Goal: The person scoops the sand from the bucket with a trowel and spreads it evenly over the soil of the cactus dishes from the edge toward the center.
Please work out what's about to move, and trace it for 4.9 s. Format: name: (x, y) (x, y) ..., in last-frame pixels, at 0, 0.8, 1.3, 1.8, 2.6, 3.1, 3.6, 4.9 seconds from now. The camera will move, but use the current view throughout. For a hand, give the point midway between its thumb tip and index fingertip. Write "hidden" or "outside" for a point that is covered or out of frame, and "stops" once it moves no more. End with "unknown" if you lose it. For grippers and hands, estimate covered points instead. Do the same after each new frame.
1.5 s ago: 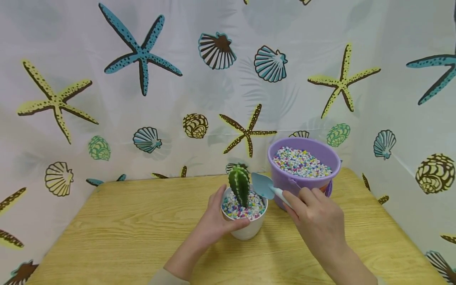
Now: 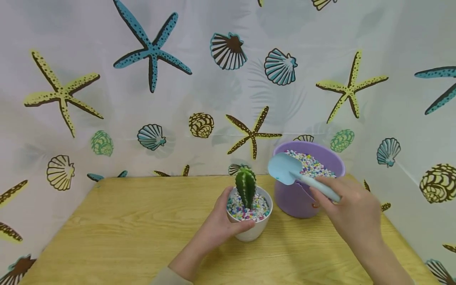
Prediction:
light blue plastic trowel: (294, 173) (315, 164) (324, 166) (327, 171) (323, 173) (320, 173) (315, 167) (312, 167)
right hand: (294, 180) (313, 170) (317, 167) (318, 169) (314, 170) (312, 170) (301, 166) (298, 167)

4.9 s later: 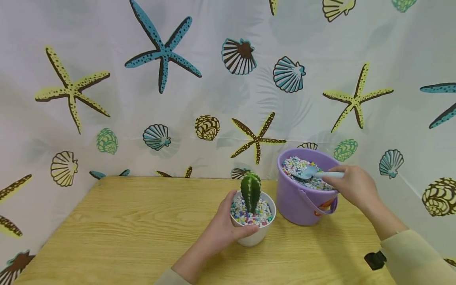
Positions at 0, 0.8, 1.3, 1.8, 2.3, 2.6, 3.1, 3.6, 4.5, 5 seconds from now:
light blue plastic trowel: (316, 173) (315, 172) (315, 170) (316, 168) (319, 169) (320, 169) (320, 171) (322, 172) (319, 180) (308, 189)
right hand: (302, 173) (302, 171) (302, 170) (304, 169) (308, 170) (310, 171) (310, 173) (311, 174) (311, 182) (303, 192)

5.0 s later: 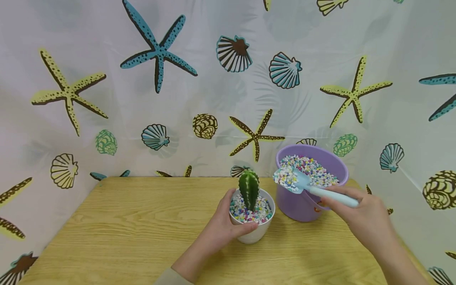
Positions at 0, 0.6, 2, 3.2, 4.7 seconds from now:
light blue plastic trowel: (306, 185) (296, 195) (286, 202) stops
right hand: (302, 188) (293, 196) (283, 202) stops

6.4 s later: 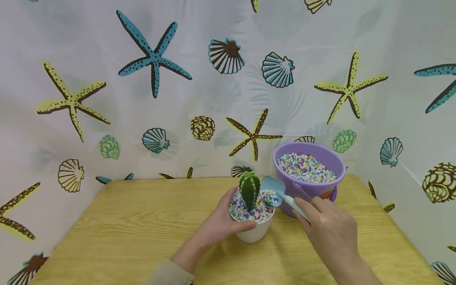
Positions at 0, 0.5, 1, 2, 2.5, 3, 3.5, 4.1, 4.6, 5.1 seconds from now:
light blue plastic trowel: (279, 193) (279, 193) (279, 192) (278, 191) (278, 192) (277, 193) (279, 188) (291, 177) (302, 164) (313, 159)
right hand: (276, 199) (276, 200) (276, 200) (277, 198) (277, 197) (278, 197) (278, 196) (288, 185) (300, 170) (309, 164)

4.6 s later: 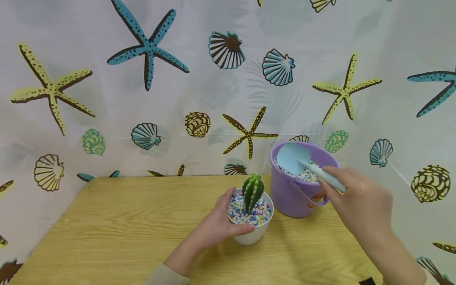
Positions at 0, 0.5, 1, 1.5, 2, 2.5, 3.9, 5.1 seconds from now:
light blue plastic trowel: (303, 164) (312, 159) (315, 162) (318, 168) (322, 170) (327, 170) (318, 173) (315, 176)
right hand: (300, 171) (308, 164) (307, 163) (308, 167) (311, 167) (317, 166) (307, 168) (302, 174)

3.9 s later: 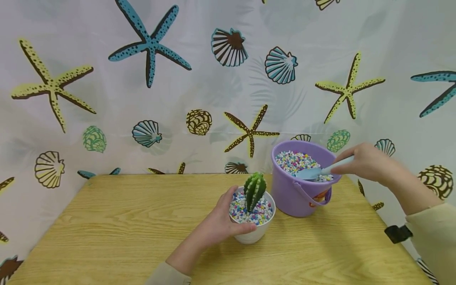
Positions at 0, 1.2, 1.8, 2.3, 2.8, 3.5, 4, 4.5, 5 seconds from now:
light blue plastic trowel: (320, 172) (316, 175) (305, 170) (305, 170) (307, 168) (313, 167) (316, 168) stops
right hand: (309, 167) (304, 173) (293, 169) (293, 168) (293, 168) (300, 169) (303, 170) stops

